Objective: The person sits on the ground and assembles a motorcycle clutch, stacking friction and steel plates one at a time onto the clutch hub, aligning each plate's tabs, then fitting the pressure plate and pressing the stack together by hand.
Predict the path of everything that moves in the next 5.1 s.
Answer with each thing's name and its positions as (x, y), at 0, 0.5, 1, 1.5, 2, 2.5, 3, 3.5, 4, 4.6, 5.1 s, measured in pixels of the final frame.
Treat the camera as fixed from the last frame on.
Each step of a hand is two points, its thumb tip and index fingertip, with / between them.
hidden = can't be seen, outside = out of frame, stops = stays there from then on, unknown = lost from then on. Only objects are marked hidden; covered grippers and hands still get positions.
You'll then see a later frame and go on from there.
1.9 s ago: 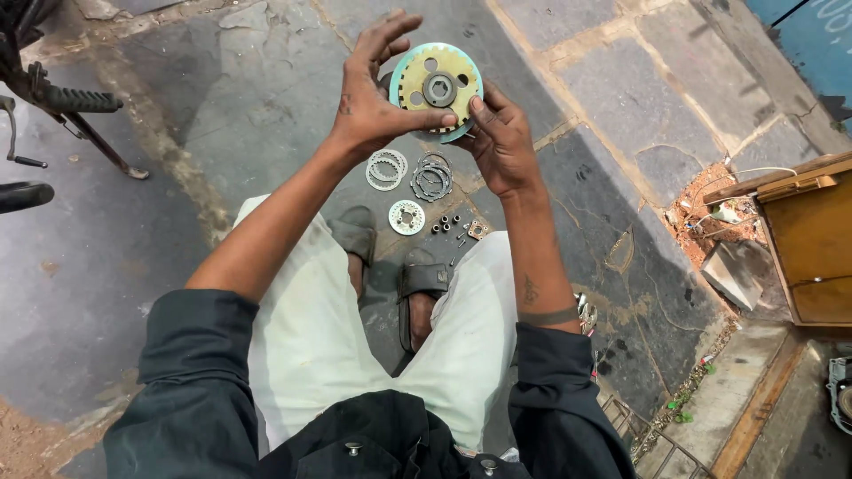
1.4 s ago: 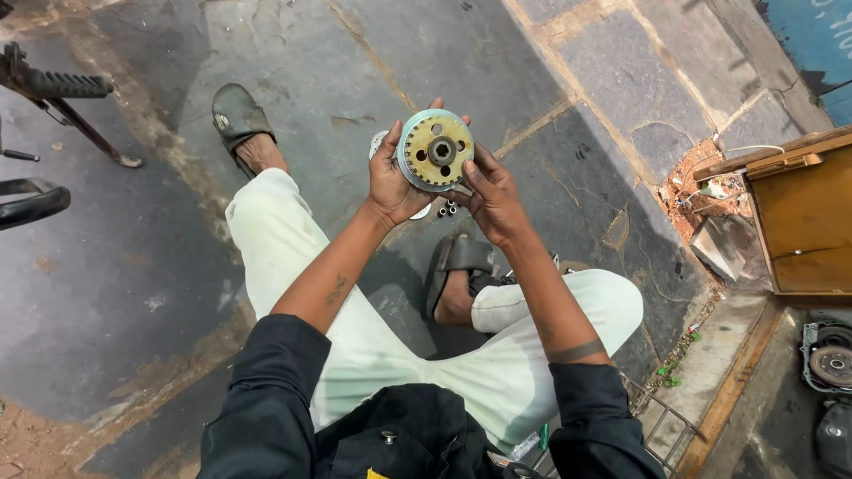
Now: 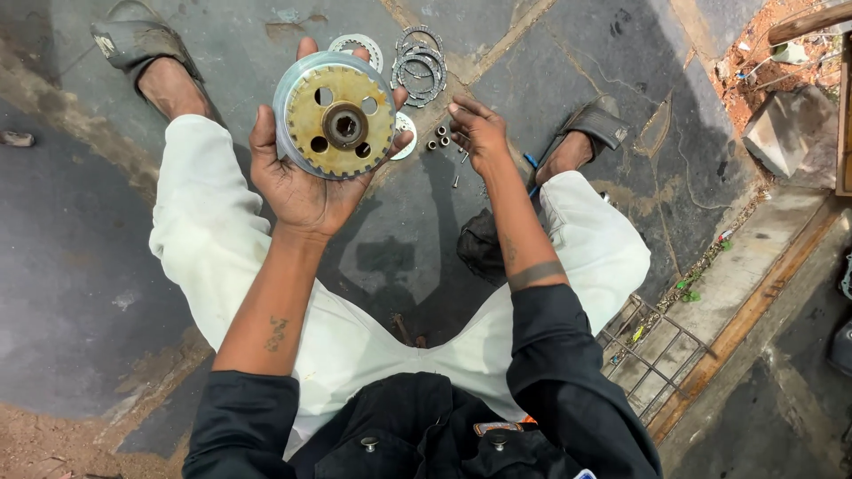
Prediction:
brass-faced clutch hub: (339, 121) (368, 129) (362, 107) (369, 68) (379, 93) (353, 114) (338, 113) (341, 114) (340, 119) (346, 123) (401, 127)
dark tabbed friction plate: (417, 79) (417, 79) (406, 76) outside (511, 70) (529, 83) (462, 121) (457, 100) (484, 67) (443, 98) (416, 127)
left hand: (261, 109)/(307, 43) (313, 106)/(358, 78) (305, 90)/(350, 61) (300, 37)/outside (303, 54)/(375, 13) (267, 79)/(361, 42) (259, 91)/(342, 69) (258, 90)/(351, 71) (258, 97)/(348, 79) (263, 94)/(368, 82) (326, 95)/(391, 90)
right hand: (451, 107)/(454, 98) (398, 94)/(418, 55) (388, 100)/(414, 44) outside (457, 140)/outside (512, 100)/(545, 20) (526, 96)/(512, 61) (494, 117)/(497, 83) (521, 140)/(540, 90) (501, 110)/(507, 76) (460, 121)/(459, 100)

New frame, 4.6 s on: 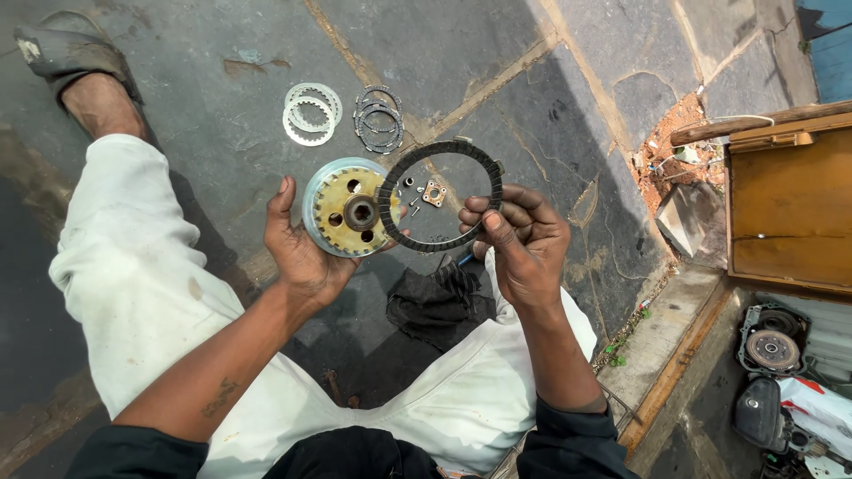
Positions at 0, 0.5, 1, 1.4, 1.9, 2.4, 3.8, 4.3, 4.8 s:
brass-faced clutch hub: (353, 210) (399, 216) (398, 212) (399, 213) (400, 210) (403, 209) (407, 261) (412, 312) (390, 292)
dark tabbed friction plate: (439, 197) (403, 213) (396, 209) (395, 209) (395, 207) (397, 206) (404, 260) (407, 309) (384, 291)
left hand: (283, 181)/(373, 175) (336, 183)/(392, 183) (339, 182)/(389, 180) (338, 184)/(391, 182) (340, 184)/(392, 178) (345, 185)/(404, 183) (350, 224)/(422, 208) (353, 265)/(435, 263) (346, 235)/(417, 244)
right hand: (493, 217)/(498, 190) (449, 215)/(448, 196) (450, 214)/(445, 199) (448, 215)/(443, 202) (446, 213)/(442, 200) (448, 212)/(445, 199) (384, 330)/(460, 224) (377, 359)/(470, 293) (363, 338)/(430, 264)

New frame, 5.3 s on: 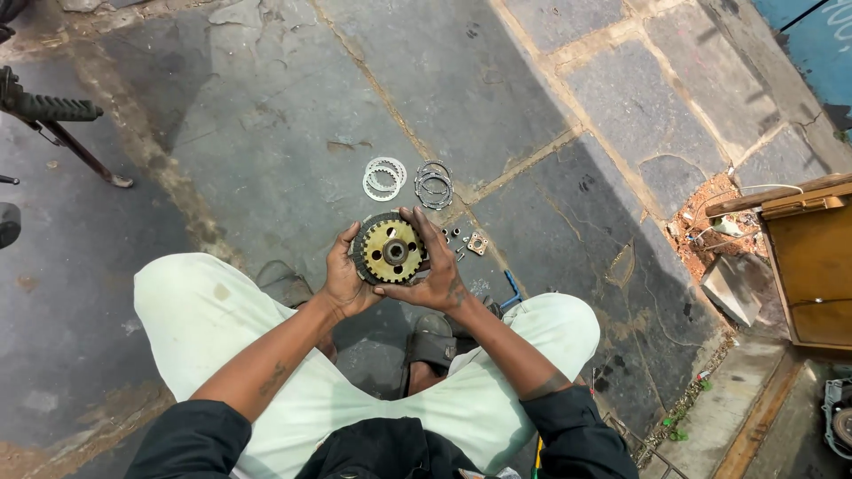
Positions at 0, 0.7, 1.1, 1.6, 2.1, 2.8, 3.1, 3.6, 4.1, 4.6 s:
brass-faced clutch hub: (393, 250) (405, 245) (408, 222) (377, 170) (362, 151) (372, 143) (368, 140) (376, 156) (388, 175) (390, 186)
dark tabbed friction plate: (390, 249) (400, 244) (405, 221) (375, 172) (359, 151) (368, 143) (365, 140) (373, 157) (385, 176) (388, 191)
inner-toothed steel plate: (382, 182) (382, 182) (382, 182) (382, 182) (382, 182) (409, 137) (424, 112) (457, 57) (477, 154) (495, 145)
left hand: (357, 223)/(404, 225) (357, 213)/(411, 213) (374, 193)/(417, 194) (338, 150)/(381, 135) (319, 134)/(363, 117) (333, 124)/(370, 108) (327, 122)/(377, 115) (333, 139)/(378, 120) (349, 159)/(402, 150) (351, 174)/(407, 157)
right hand: (378, 294)/(417, 207) (385, 287)/(439, 195) (388, 258)/(437, 177) (429, 199)/(448, 178) (373, 224)/(369, 207) (359, 196)/(366, 181) (377, 160)/(381, 159) (485, 64)/(482, 66) (510, 175)/(507, 157) (524, 161)/(514, 169)

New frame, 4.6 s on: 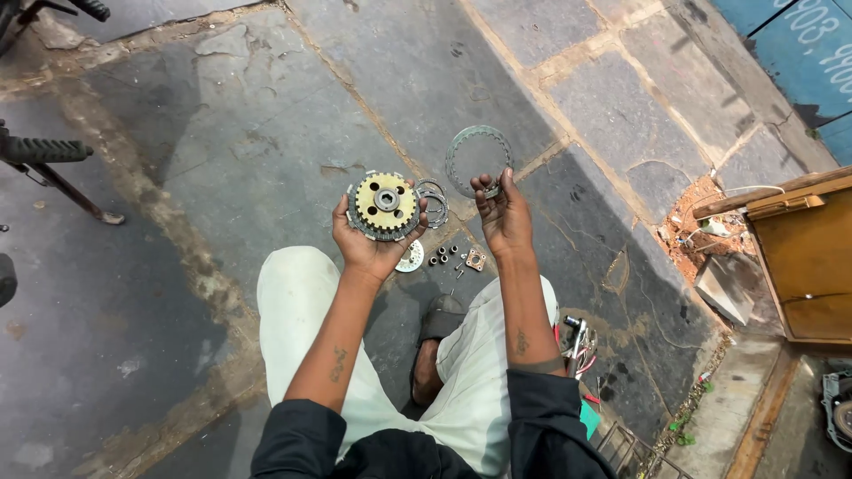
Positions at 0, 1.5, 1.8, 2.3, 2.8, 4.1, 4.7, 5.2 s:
brass-faced clutch hub: (385, 202) (383, 217) (387, 217) (392, 219) (397, 224) (406, 219) stops
dark tabbed friction plate: (383, 206) (381, 217) (386, 215) (388, 217) (393, 221) (404, 218) stops
inner-toothed steel plate: (479, 161) (471, 176) (456, 174) (415, 216) (403, 222) stops
left hand: (349, 192)/(399, 175) (343, 206)/(385, 187) (345, 202)/(385, 178) (352, 205)/(389, 179) (353, 209)/(391, 190) (363, 208)/(400, 194) stops
right hand: (507, 174)/(498, 181) (492, 177)/(490, 185) (478, 190)/(494, 199) (403, 252)/(424, 239) (382, 263)/(417, 183) (380, 255)/(427, 178) stops

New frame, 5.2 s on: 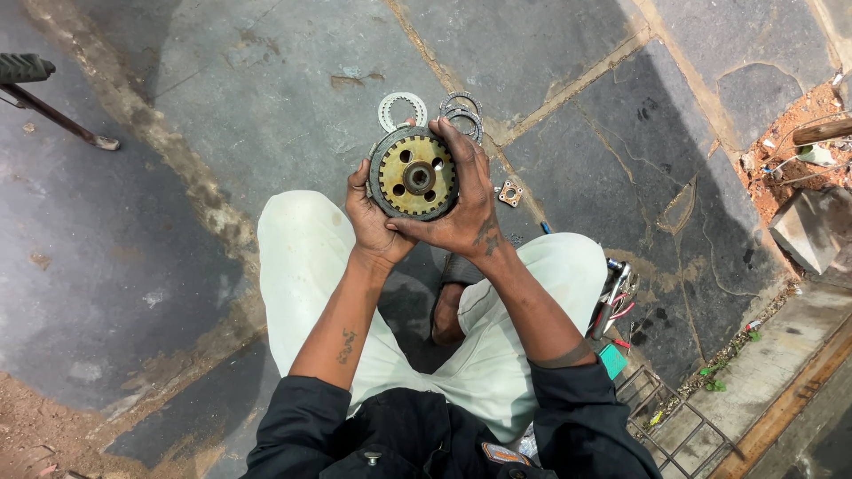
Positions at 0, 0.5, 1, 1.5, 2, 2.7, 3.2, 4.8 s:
left hand: (364, 160)/(411, 133) (363, 158)/(413, 136) (365, 157)/(414, 134) (365, 160)/(419, 143) (366, 162)/(417, 143) (357, 159)/(410, 126) (363, 153)/(404, 119) (356, 142)/(423, 114)
right hand: (388, 228)/(443, 123) (388, 225)/(446, 120) (389, 223)/(449, 118) (389, 227)/(445, 118) (395, 220)/(446, 120) (484, 104)/(490, 80) (445, 160)/(446, 154) unknown

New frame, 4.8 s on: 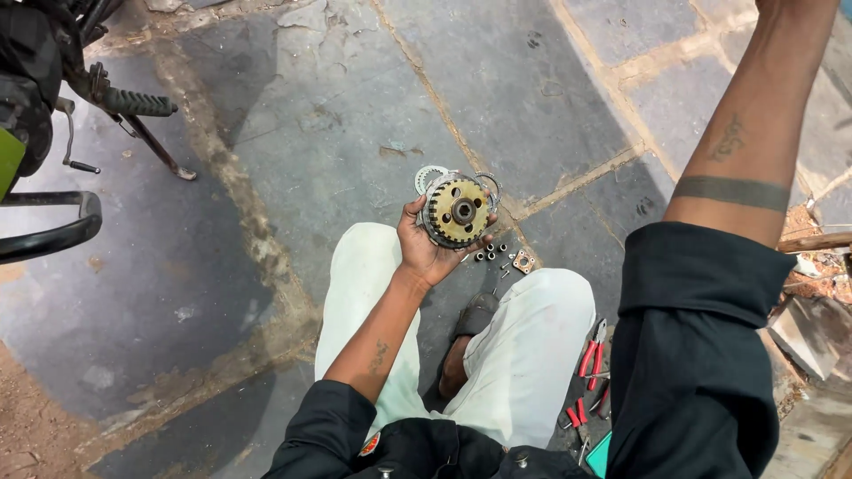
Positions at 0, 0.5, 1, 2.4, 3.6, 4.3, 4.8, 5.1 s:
brass-faced clutch hub: (459, 212) (440, 210) (431, 208) (430, 210) (434, 211) (436, 212) (444, 217) (445, 217)
inner-toothed steel plate: (457, 212) (437, 210) (429, 208) (427, 210) hidden hidden hidden hidden
dark tabbed friction plate: hidden (515, 138) (531, 141) (547, 127) (435, 204) (438, 206) (445, 208) (445, 209)
left hand: (421, 193)/(469, 180) (403, 201)/(442, 176) (392, 200)/(429, 175) (394, 202)/(427, 174) (391, 201)/(432, 182) (397, 201)/(443, 182) (404, 207)/(440, 191) (404, 207)/(441, 193)

